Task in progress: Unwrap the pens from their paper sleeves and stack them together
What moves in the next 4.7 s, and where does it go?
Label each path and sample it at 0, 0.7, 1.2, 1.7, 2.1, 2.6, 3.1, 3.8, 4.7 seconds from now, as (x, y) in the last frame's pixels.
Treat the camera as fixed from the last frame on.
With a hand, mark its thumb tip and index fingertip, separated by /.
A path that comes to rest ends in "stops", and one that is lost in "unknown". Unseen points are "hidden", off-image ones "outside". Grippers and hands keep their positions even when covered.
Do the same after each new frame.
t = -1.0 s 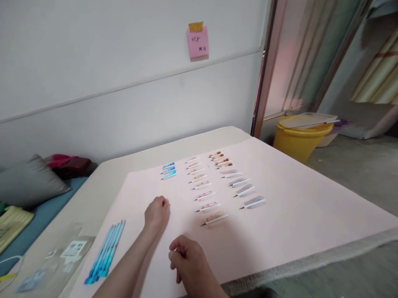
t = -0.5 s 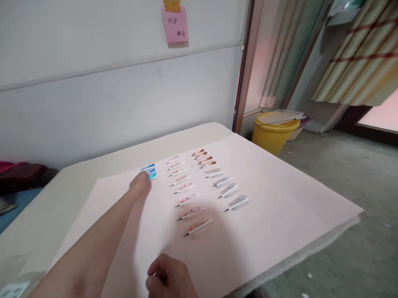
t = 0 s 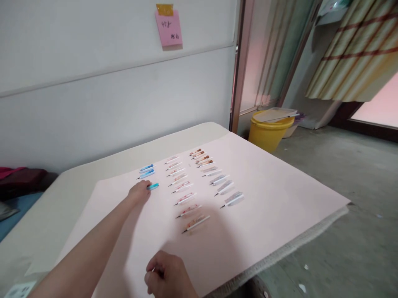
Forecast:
teal pen barrel: (153, 187) (161, 261) (151, 262) (147, 258) stops
light aqua pen grip section: hidden hidden hidden (147, 272) (148, 277) (141, 258) (123, 250) (126, 251) (132, 246)
white pen refill: hidden hidden (156, 263) (150, 255) (157, 253) (161, 242) (146, 254) (155, 231) (163, 229)
left hand: (148, 191)/(151, 188) (151, 253)/(160, 248) (145, 261)/(153, 238) (148, 257)/(143, 272) (152, 256)/(148, 263) (150, 257)/(149, 258) (131, 239)/(133, 240) (137, 240)/(133, 240) (161, 250)/(164, 253)
right hand: (150, 277)/(144, 274) (179, 239)/(174, 237) (173, 262)/(166, 254) (168, 256)/(166, 256) (174, 255)/(173, 255) (176, 246)/(172, 248) (166, 260)/(161, 263) (166, 249)/(167, 239) (168, 243)/(169, 247)

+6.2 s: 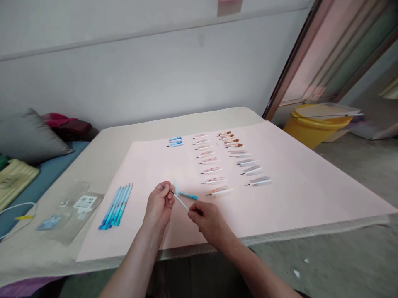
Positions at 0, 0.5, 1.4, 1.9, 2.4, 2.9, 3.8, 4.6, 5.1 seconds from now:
light aqua pen grip section: (175, 187) (175, 187) (175, 187) (175, 185) (169, 185) (168, 182) (168, 179) (182, 184) (180, 186)
white pen refill: (182, 203) (183, 201) (183, 197) (189, 188) (185, 195) (183, 201) (184, 198) (193, 197) (191, 198)
left hand: (171, 184)/(169, 184) (170, 183)/(170, 184) (169, 182)/(167, 176) (176, 189)/(174, 187) (172, 185)/(172, 182) (168, 181)/(169, 179) (170, 180)/(170, 179) (185, 188)/(187, 186) (183, 189)/(185, 187)
right hand: (191, 213)/(192, 219) (191, 212)/(191, 219) (192, 210)/(190, 212) (199, 203)/(196, 205) (195, 209)/(193, 212) (194, 214)/(191, 217) (195, 210)/(193, 214) (197, 200)/(196, 203) (195, 202)/(194, 205)

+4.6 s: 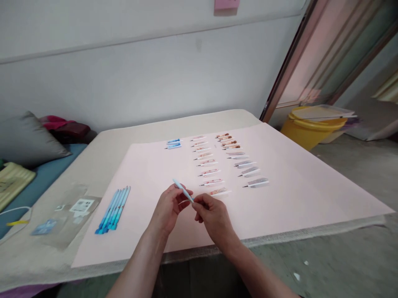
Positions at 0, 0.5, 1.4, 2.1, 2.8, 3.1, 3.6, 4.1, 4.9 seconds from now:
teal pen barrel: (187, 199) (187, 199) (187, 199) (187, 199) (178, 199) (178, 200) (177, 200) (176, 204) (175, 201)
light aqua pen grip section: (180, 186) (178, 188) (177, 191) (157, 190) (150, 187) (156, 188) (161, 187) (162, 185) (162, 183)
white pen refill: (191, 199) (188, 201) (186, 201) (171, 194) (165, 194) hidden hidden hidden hidden
left hand: (182, 190)/(185, 189) (181, 191)/(183, 189) (180, 192)/(180, 190) (158, 189)/(157, 189) (152, 183)/(151, 186) (159, 183)/(159, 187) (163, 184)/(164, 188) (163, 184)/(167, 186) (166, 185)/(167, 184)
right hand: (195, 203)/(193, 205) (193, 204)/(191, 208) (191, 205)/(187, 209) (201, 188)/(200, 193) (184, 203)/(183, 203) (183, 204)/(183, 205) (183, 205)/(182, 206) (177, 207)/(175, 207) (178, 207)/(176, 210)

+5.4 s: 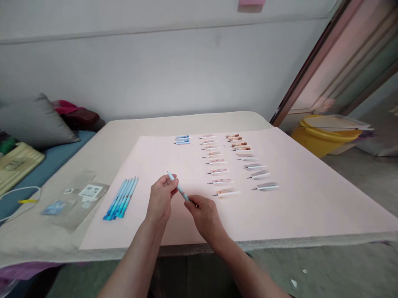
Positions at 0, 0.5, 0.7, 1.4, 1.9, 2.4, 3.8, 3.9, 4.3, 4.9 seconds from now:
teal pen barrel: (185, 197) (186, 196) (186, 196) (169, 202) (112, 214) (110, 213) hidden hidden (128, 205) (128, 205)
blue pen barrel: (183, 141) (183, 141) (183, 141) (183, 141) (183, 141) (183, 141) (188, 139) (188, 141) (194, 169) (201, 199)
left hand: (178, 178)/(176, 175) (179, 180)/(174, 176) (180, 180)/(173, 174) (169, 186)/(169, 177) (133, 193)/(134, 192) (134, 189)/(134, 191) (185, 143)/(183, 141) (184, 144)/(184, 142) (185, 172)/(188, 172) (190, 198)/(197, 195)
right hand: (188, 202)/(185, 205) (189, 201)/(187, 207) (189, 201)/(189, 210) (187, 199)/(185, 196) (191, 201)/(189, 197) (190, 203)/(187, 203) (195, 207)/(190, 203) (196, 207)/(190, 203) (209, 194)/(202, 195) (202, 204)/(199, 199)

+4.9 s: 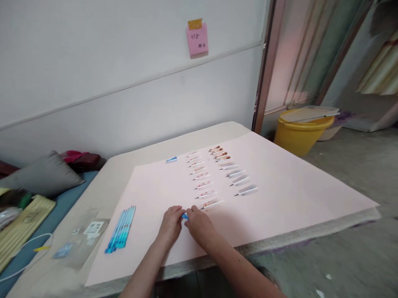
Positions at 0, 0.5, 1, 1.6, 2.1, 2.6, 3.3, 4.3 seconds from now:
blue pen barrel: (185, 216) (173, 225) stops
pale blue pen grip section: hidden (177, 219) (177, 219) (177, 219) (178, 219) (167, 209) (157, 206) (158, 203)
left hand: (180, 217)/(187, 213) (154, 210)/(155, 206) (158, 217)/(160, 220) (161, 217)/(163, 220) (157, 209)/(160, 213) (168, 208)/(168, 207) (156, 206)/(155, 203) (157, 203)/(153, 198)
right hand: (189, 221)/(187, 216) (189, 221)/(186, 221) (186, 225)/(187, 222) (190, 219)/(190, 221) (187, 219)/(189, 221) (176, 210)/(179, 217) (184, 211)/(184, 214) (174, 217)/(173, 222)

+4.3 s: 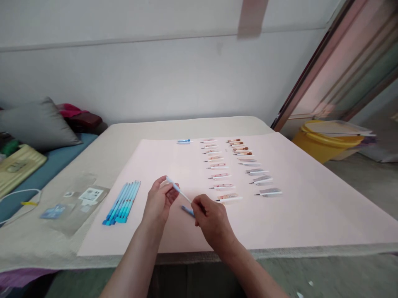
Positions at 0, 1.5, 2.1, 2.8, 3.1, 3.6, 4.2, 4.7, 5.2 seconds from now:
blue pen barrel: (189, 212) (189, 212) (190, 202) (192, 202) (191, 202) (190, 202) (188, 206) (187, 210) (185, 207)
pale blue pen grip section: (173, 184) (161, 183) (160, 186) (169, 185) (171, 185) (170, 185) (174, 182) (175, 182) (171, 183)
white pen refill: (185, 197) (173, 187) (174, 191) (180, 194) hidden hidden hidden hidden hidden
left hand: (173, 183)/(167, 176) (163, 184)/(162, 183) (163, 185)/(161, 186) (173, 183)/(173, 185) (174, 184)/(176, 186) (175, 184)/(175, 186) (178, 185)/(181, 186) (178, 182)/(179, 184) (177, 184)/(175, 183)
right hand: (195, 204)/(194, 210) (198, 199)/(200, 204) (197, 207)/(195, 207) (197, 206)/(197, 208) (196, 206)/(196, 210) (196, 206)/(194, 209) (191, 210)/(193, 214) (189, 211)/(190, 216) (188, 212)/(189, 217)

